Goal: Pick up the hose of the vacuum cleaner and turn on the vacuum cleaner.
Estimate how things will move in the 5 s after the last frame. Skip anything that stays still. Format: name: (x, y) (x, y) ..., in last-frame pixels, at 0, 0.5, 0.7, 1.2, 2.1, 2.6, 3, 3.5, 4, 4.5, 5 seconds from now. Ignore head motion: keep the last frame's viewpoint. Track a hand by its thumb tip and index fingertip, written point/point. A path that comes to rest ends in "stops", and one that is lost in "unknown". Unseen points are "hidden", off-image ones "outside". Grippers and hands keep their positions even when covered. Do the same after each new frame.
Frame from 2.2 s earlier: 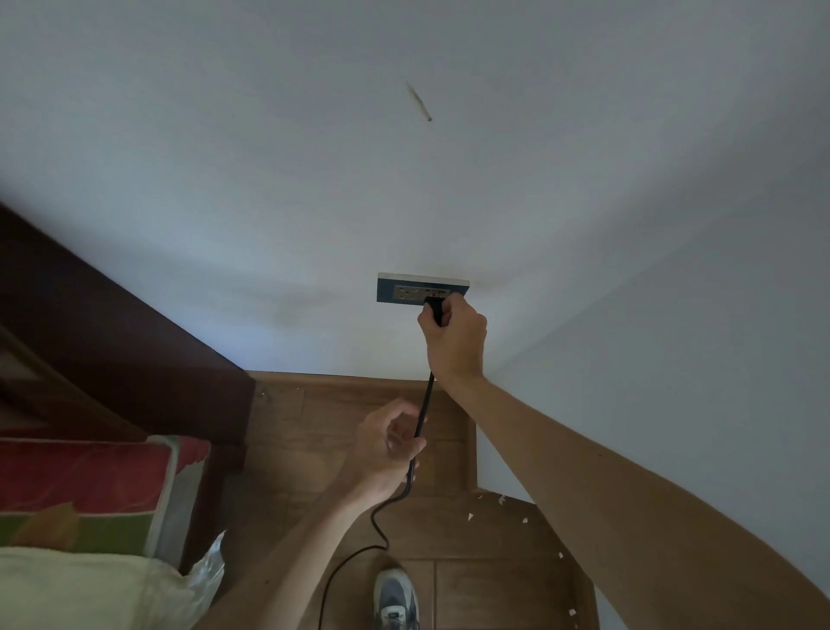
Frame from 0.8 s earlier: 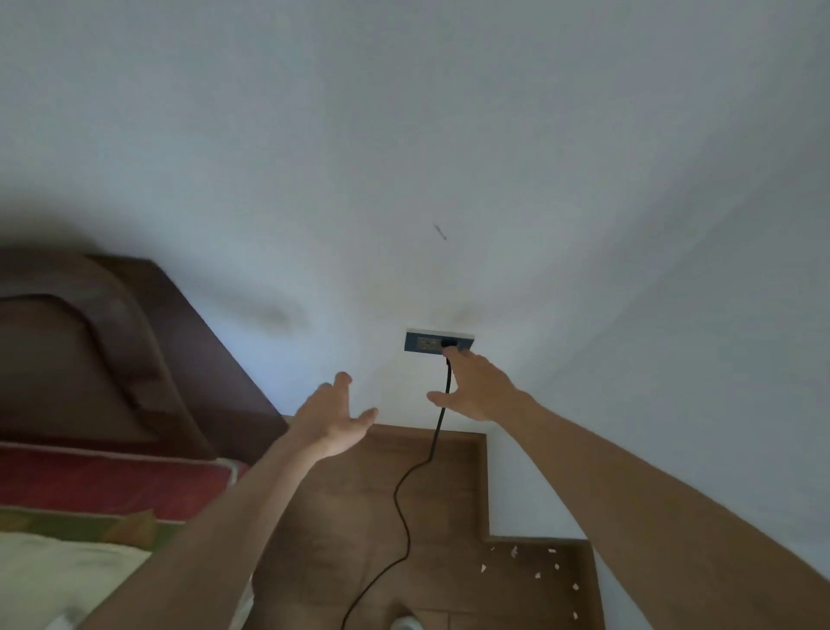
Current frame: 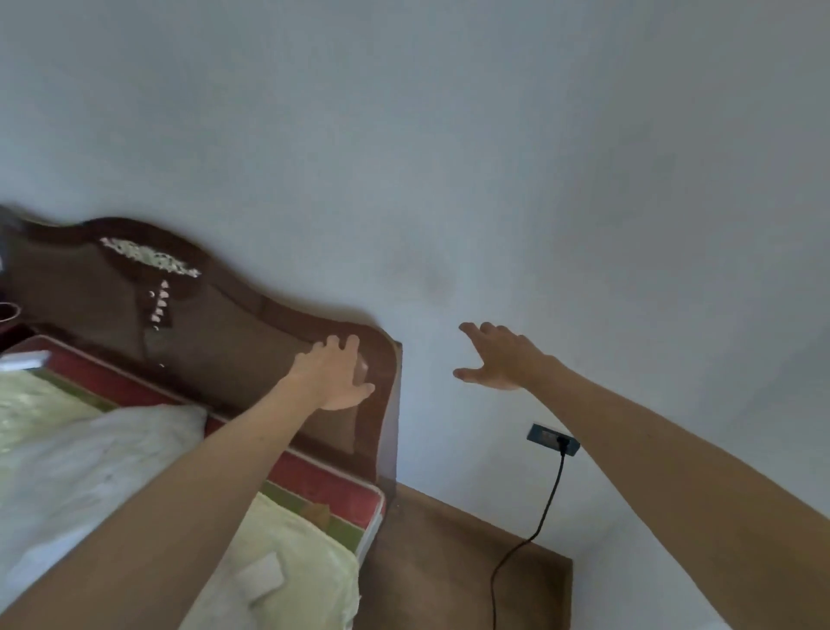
left hand: (373, 383)/(353, 336) (126, 384)/(71, 333) (12, 404)/outside outside unknown
right hand: (455, 370)/(464, 325) (265, 318)/(265, 265) (183, 318)/(179, 260) outside unknown

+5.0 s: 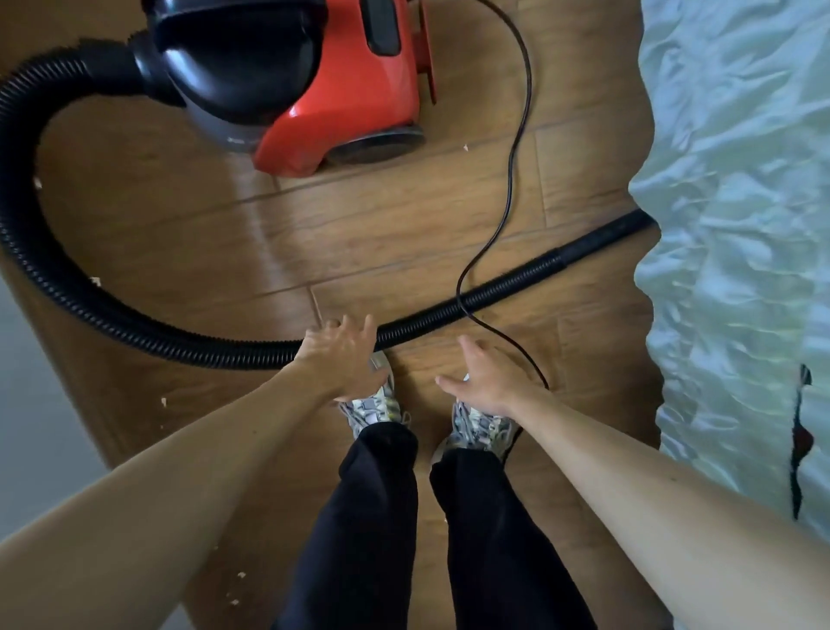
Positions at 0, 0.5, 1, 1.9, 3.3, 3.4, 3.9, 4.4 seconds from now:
black ribbed vacuum hose: (266, 355) (323, 348) (299, 359) (206, 523) hidden hidden hidden outside
left hand: (390, 366)/(366, 326) (389, 343)/(393, 315) (370, 350)/(387, 317) (312, 513)/(342, 436) (108, 524)/outside (63, 533)/outside outside outside
right hand: (436, 375)/(460, 346) (440, 330)/(472, 319) (485, 283)/(509, 298) (402, 373)/(407, 377) unknown

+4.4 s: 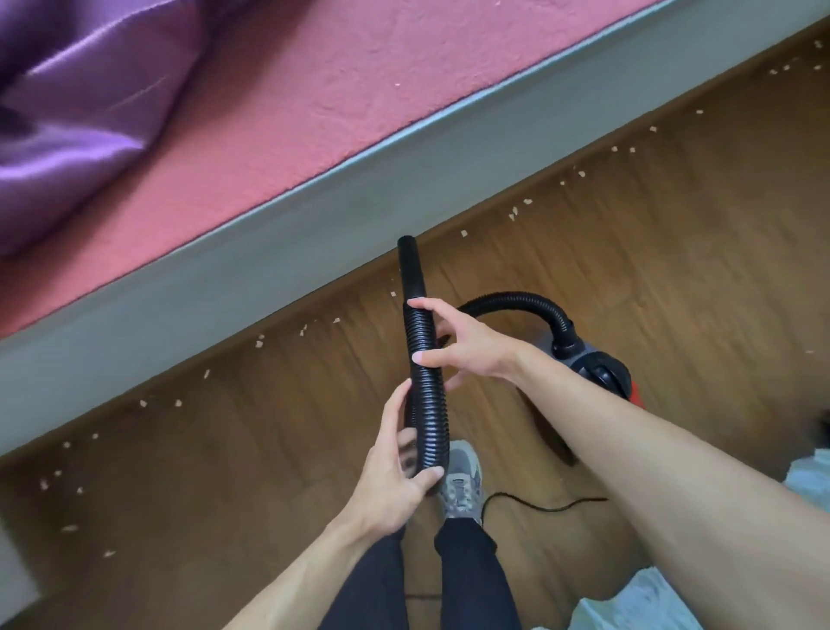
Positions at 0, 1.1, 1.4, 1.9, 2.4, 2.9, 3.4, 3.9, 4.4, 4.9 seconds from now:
black ribbed vacuum hose: (431, 409) (303, 566) (259, 608) (303, 606) (432, 568) (561, 521) (566, 496) (547, 505) (462, 548) (308, 620)
left hand: (442, 468)/(415, 380) (338, 595)/(281, 536) outside/(226, 578) (323, 620)/(282, 570) (460, 575)/(432, 525) (586, 528)/(566, 493) (584, 497)/(568, 471) (572, 513)/(552, 477) (488, 558)/(463, 511) (335, 622)/(293, 588)
right hand: (417, 359)/(408, 306) (256, 521)/(232, 483) (212, 556)/(195, 513) (262, 546)/(240, 503) (427, 495)/(437, 450) (590, 485)/(605, 463) (585, 446)/(622, 424) (578, 458)/(596, 443) (431, 492)/(406, 465) (263, 568)/(236, 543)

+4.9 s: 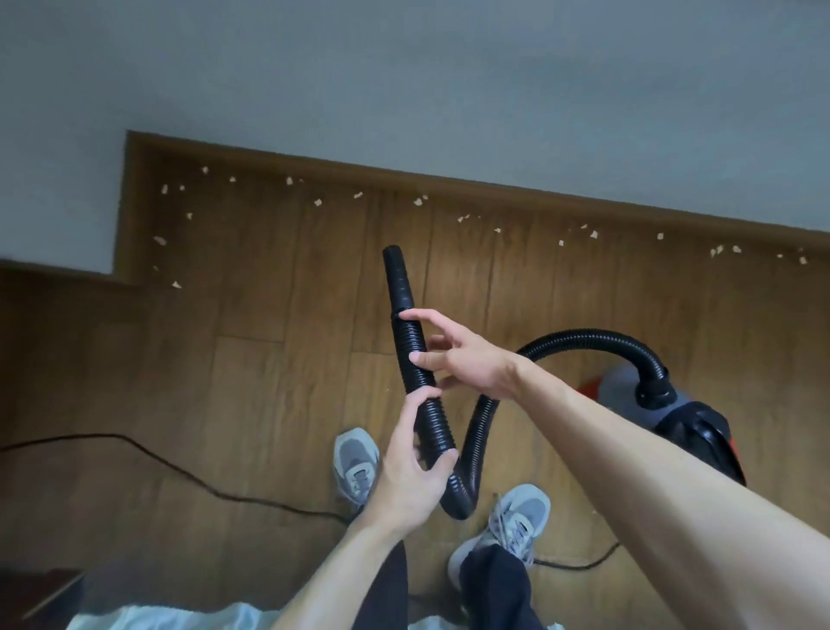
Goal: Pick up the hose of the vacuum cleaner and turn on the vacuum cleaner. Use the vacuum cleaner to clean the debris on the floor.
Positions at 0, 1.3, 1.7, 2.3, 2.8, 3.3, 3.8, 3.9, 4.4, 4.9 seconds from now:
black ribbed vacuum hose: (433, 429) (211, 383) (200, 392) (199, 369) (174, 366) (178, 345) (181, 329) (185, 326) (186, 314) (184, 310)
left hand: (456, 449)/(445, 389) (225, 374)/(192, 347) (190, 376)/(164, 349) (182, 354)/(166, 328) (156, 347)/(141, 323) (159, 324)/(145, 298) (165, 300)/(151, 271) (167, 296)/(152, 267) (161, 284)/(149, 259) (153, 278)/(140, 254)
right hand: (412, 356)/(399, 318) (160, 338)/(151, 313) (152, 336)/(154, 323) (157, 323)/(154, 313) (128, 313)/(128, 302) (133, 288)/(133, 275) (152, 269)/(151, 249) (155, 265)/(153, 245) (140, 257)/(147, 235) (128, 248)/(129, 229)

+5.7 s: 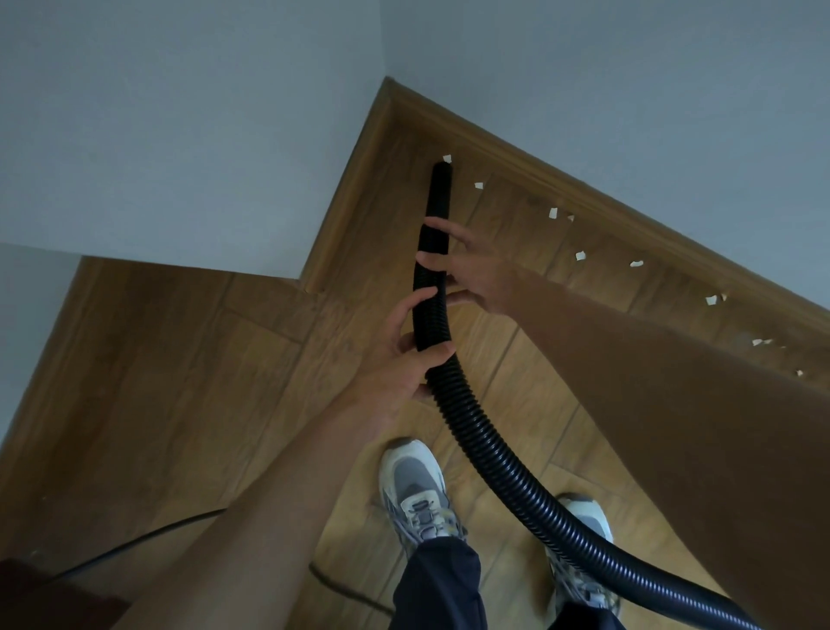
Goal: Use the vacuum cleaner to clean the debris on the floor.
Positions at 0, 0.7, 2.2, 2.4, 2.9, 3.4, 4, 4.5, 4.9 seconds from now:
black ribbed vacuum hose: (467, 422) (476, 431) (552, 488) (546, 508) (572, 532) (610, 550) (612, 547) (622, 556) (654, 568)
left hand: (458, 348)/(448, 292) (469, 357)/(461, 302) (592, 422)/(595, 358) (589, 445)/(592, 378) (632, 465)/(645, 409) (683, 472)/(689, 420) (685, 483)/(698, 431) (692, 509)/(702, 445) (731, 536)/(745, 464)
right hand: (415, 259)/(421, 222) (430, 261)/(437, 224) (561, 317)/(564, 279) (560, 339)/(561, 296) (596, 359)/(591, 319) (644, 364)/(641, 323) (659, 392)/(668, 336) (658, 400)/(673, 350) (695, 417)/(705, 367)

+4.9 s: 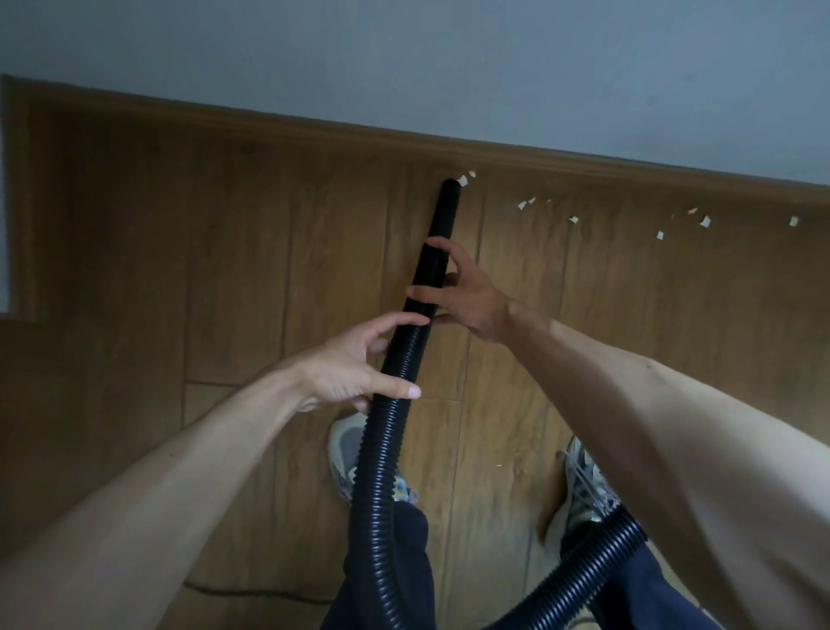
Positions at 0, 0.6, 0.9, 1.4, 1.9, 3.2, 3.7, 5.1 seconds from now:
black ribbed vacuum hose: (379, 455) (394, 453) (419, 451) (462, 470) (431, 451) (541, 452) (592, 445) (656, 415)
red and black vacuum cleaner: (707, 498) (707, 498) (707, 498) (707, 498) (707, 498) (707, 498) outside outside
left hand: (418, 395)/(433, 323) (443, 399)/(461, 310) (474, 403)/(492, 315) (518, 435)/(540, 347) (483, 410)/(498, 324) (604, 428)/(631, 352) (663, 429)/(699, 361) (727, 407)/(755, 345)
right hand: (407, 296)/(422, 246) (432, 285)/(442, 237) (460, 287)/(471, 239) (503, 315)/(514, 265) (458, 293)/(466, 241) (590, 311)/(598, 270) (650, 314)/(658, 275) (716, 303)/(725, 266)

